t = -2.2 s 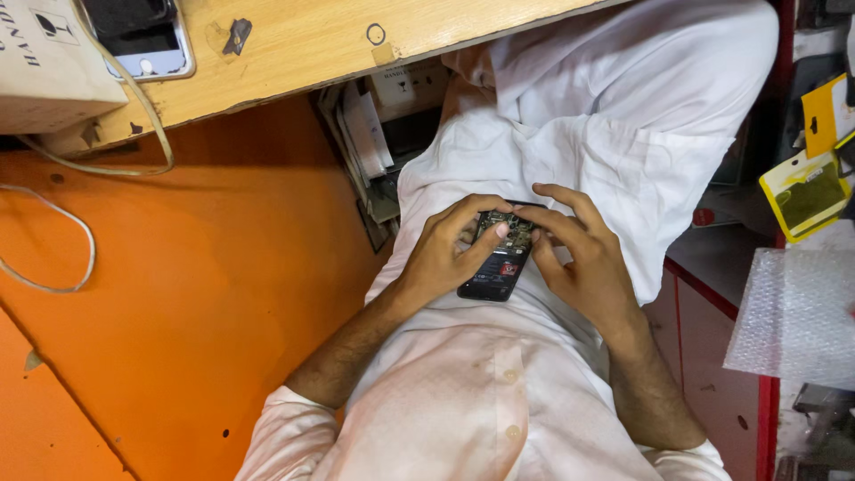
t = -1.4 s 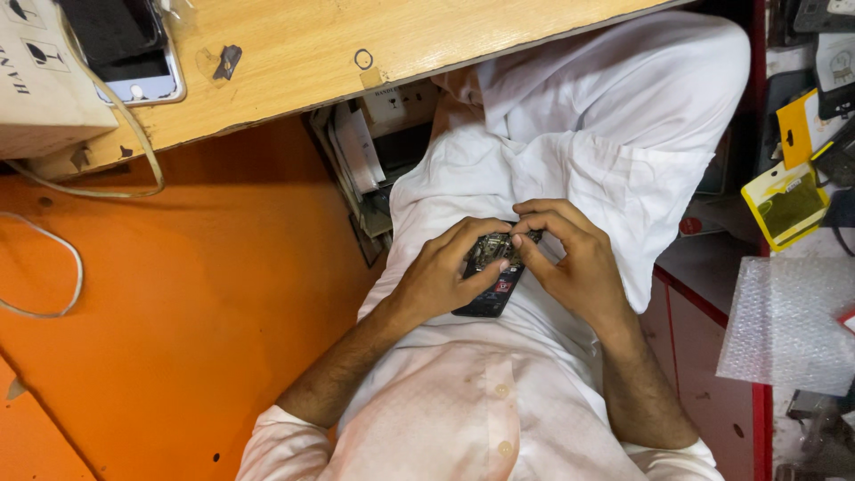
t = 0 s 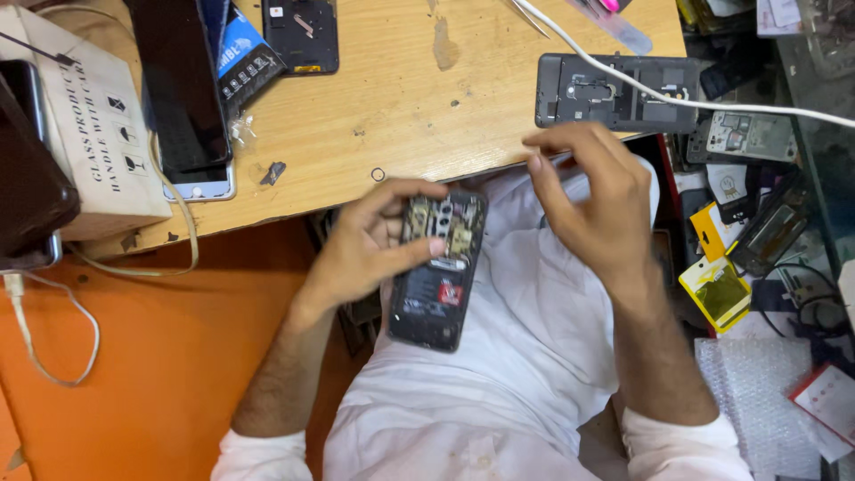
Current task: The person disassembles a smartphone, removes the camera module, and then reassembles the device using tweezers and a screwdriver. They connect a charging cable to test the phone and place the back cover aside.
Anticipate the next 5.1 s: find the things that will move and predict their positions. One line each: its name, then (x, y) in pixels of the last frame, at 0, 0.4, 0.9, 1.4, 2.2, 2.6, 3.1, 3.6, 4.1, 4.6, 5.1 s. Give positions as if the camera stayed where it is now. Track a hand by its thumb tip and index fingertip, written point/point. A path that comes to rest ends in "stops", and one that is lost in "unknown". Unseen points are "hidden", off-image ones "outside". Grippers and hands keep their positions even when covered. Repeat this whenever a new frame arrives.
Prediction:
opened black smartphone: (438, 267) (405, 129) (392, 108) (401, 119) (419, 130) (420, 130) (419, 130) (416, 131) (407, 140) (400, 139) (389, 134)
metal tweezers: (529, 19) (529, 19) outside (539, 133) (546, 74) (540, 73) (540, 80) (553, 89) (559, 92) stops
triple-lens camera module: (442, 220) (444, 81) (450, 84) (458, 101) (462, 110) stops
left hand: (437, 247)/(437, 191) (431, 98)/(439, 38) (432, 96)/(457, 41) (441, 116)/(461, 61) (451, 124)/(483, 72) (452, 124)/(482, 76) (451, 123)/(479, 83) (459, 107)/(467, 88) (448, 119)/(449, 97) (423, 116)/(433, 95) (404, 117)/(409, 97)
right hand: (538, 163)/(541, 147) (519, 13)/outside (533, 60)/(536, 43) (505, 168)/(494, 123) (526, 115)/(573, 77) (520, 109)/(565, 77) (520, 116)/(561, 94) (515, 127)/(554, 94) (503, 118)/(533, 91) (500, 108)/(532, 86) (499, 107)/(530, 93)

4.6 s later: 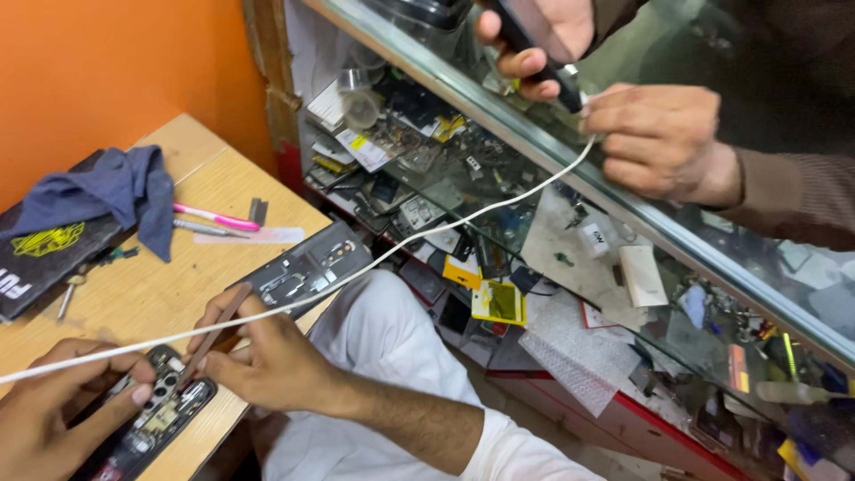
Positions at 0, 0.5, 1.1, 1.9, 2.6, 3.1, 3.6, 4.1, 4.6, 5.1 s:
opened black smartphone: (140, 428) (135, 419) (124, 429) (125, 445) (126, 440) (156, 420) stops
metal tweezers: (214, 334) (216, 332) (207, 334) (204, 349) (210, 345) (246, 323) (259, 316) (259, 313) (266, 313) (267, 312)
left hand: (152, 389)/(150, 365) (142, 391)/(136, 371) (132, 401)/(129, 378) (142, 402)/(139, 386) (131, 412)/(131, 387) (163, 380)/(160, 365) (184, 373)/(176, 368) (184, 372)/(176, 367) (185, 371)/(179, 363) (185, 385)/(176, 368)
right hand: (202, 354)/(217, 320) (202, 352)/(222, 324) (192, 359)/(210, 328) (196, 368)/(200, 330) (198, 367)/(205, 336) (232, 350)/(235, 319) (240, 342)/(249, 313) (239, 339)/(246, 311) (244, 338)/(252, 310) (245, 336)/(253, 308)

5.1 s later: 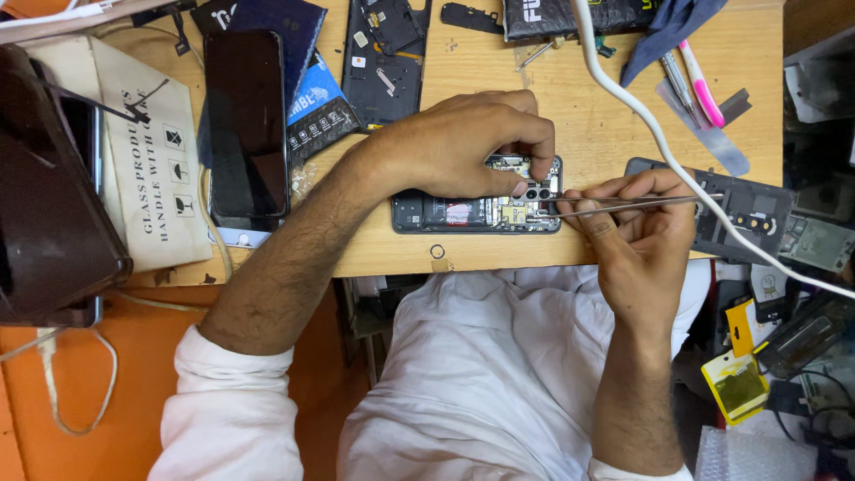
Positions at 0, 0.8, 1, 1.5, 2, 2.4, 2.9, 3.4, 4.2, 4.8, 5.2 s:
metal tweezers: (633, 204) (663, 221) (659, 183) (589, 185) (583, 193) (598, 205) (619, 196) (607, 194) (598, 200) (600, 211) (596, 218)
triple-lens camera module: (537, 194) (537, 194) (537, 194) (537, 194) (522, 186) (533, 187) (540, 194) stops
left hand: (524, 195)/(531, 175) (520, 186)/(527, 170) (536, 182)/(531, 170) (535, 180)/(520, 173) (538, 156)/(558, 155) (548, 149)/(553, 153) (545, 148)/(548, 150) (543, 150)/(546, 151) (539, 149)/(548, 149) stops
right hand: (586, 202)/(627, 189) (637, 213)/(670, 195) (625, 187)/(626, 187) (549, 183)/(562, 171) (552, 180)/(564, 173) (566, 188)/(576, 179) (569, 180)/(579, 180) (568, 188)/(572, 179) (558, 205)/(573, 172) (558, 205)/(571, 180) (567, 209)/(579, 180)

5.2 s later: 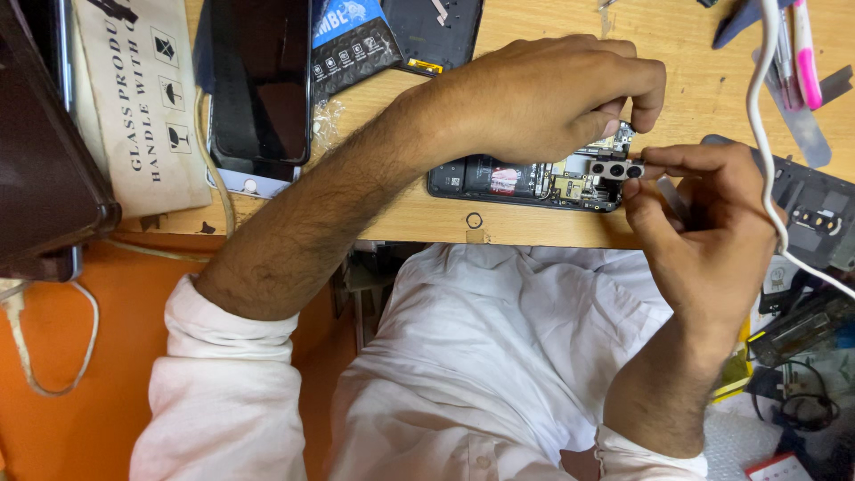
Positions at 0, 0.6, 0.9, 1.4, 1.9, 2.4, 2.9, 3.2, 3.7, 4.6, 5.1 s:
metal tweezers: (675, 203) (670, 216) (674, 218) (683, 210) (688, 209) (687, 205) (681, 201) (685, 202) (688, 208) (699, 172) (619, 184)
triple-lens camera module: (616, 170) (611, 170) (612, 168) (610, 169) (611, 170) (606, 172) (609, 169) (612, 168) (617, 168) (664, 131) (669, 120)
right hand: (638, 188)/(663, 157) (632, 182)/(640, 162) (632, 184)/(649, 166) (632, 187)/(651, 165) (631, 186)/(653, 167) (628, 183)/(644, 162) (627, 182)/(650, 163) (632, 178)/(654, 165) (636, 177)/(662, 164) (682, 175)/(692, 158) (612, 205)/(615, 165)

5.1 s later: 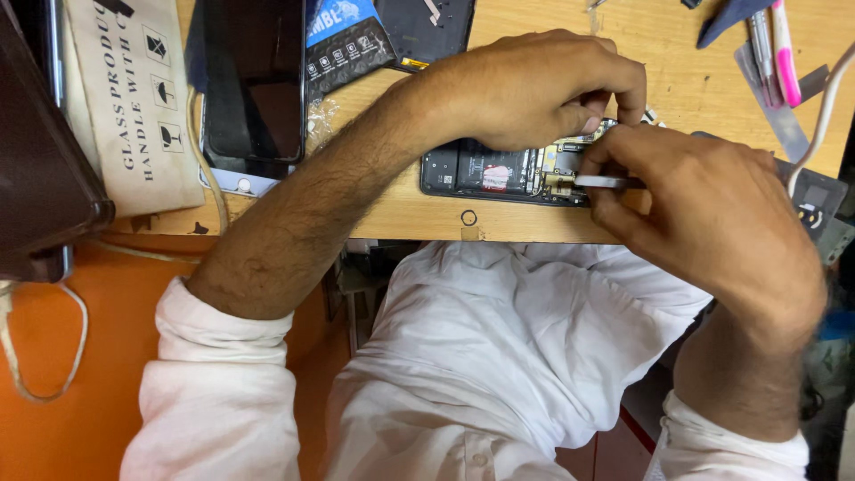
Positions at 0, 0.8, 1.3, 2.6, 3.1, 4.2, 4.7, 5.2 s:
metal tweezers: (604, 182) (584, 174) (576, 192) (584, 207) (560, 191) (645, 229) (636, 235) (628, 238)
left hand: (595, 114)/(622, 115) (606, 117)/(615, 116) (589, 119)/(607, 112) (598, 127)/(605, 115) (591, 132)/(610, 116) (590, 133)/(632, 128) (589, 177)/(633, 127) (532, 208)/(638, 102)
right hand: (599, 202)/(600, 164) (598, 193)/(592, 163) (629, 175)/(587, 169) (639, 183)/(588, 175) (607, 164)/(566, 167) (663, 207)/(631, 185) (656, 216)/(640, 188) (634, 219)/(618, 176)

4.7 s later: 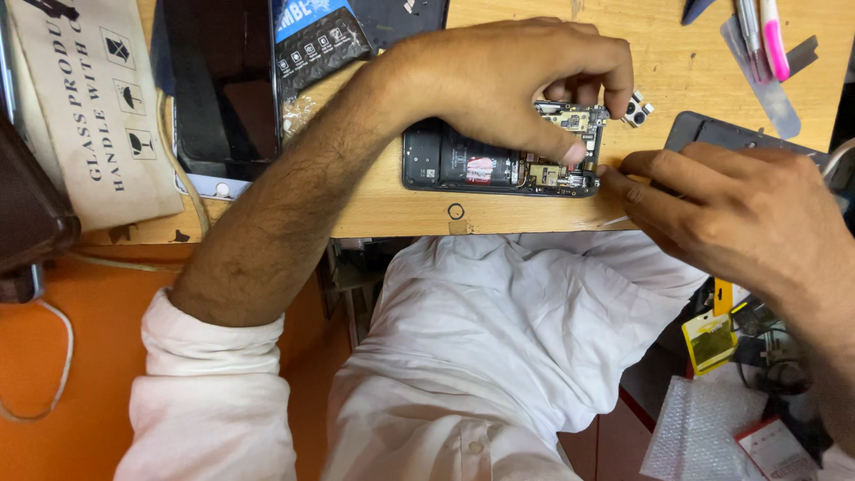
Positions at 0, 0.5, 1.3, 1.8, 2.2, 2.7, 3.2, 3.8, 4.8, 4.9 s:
metal tweezers: (620, 219) (612, 223) (626, 232) (616, 244) (664, 223) (629, 182) (637, 202) (654, 221) (687, 214) (676, 220)
left hand: (569, 161)/(612, 106) (513, 196)/(616, 80) (514, 199)/(608, 101) (510, 194)/(605, 102) (512, 197)/(604, 105) (515, 200)/(597, 98) (516, 200)/(602, 104) (518, 196)/(608, 100) (526, 186)/(607, 95) (522, 187)/(606, 94)
right hand: (640, 199)/(622, 171) (617, 203)/(599, 159) (608, 225)/(603, 191) (615, 213)/(621, 193) (630, 189)/(636, 171) (601, 185)/(572, 148) (591, 187)/(580, 156) (622, 186)/(623, 172) (616, 199)/(604, 166) (628, 178)/(630, 151)

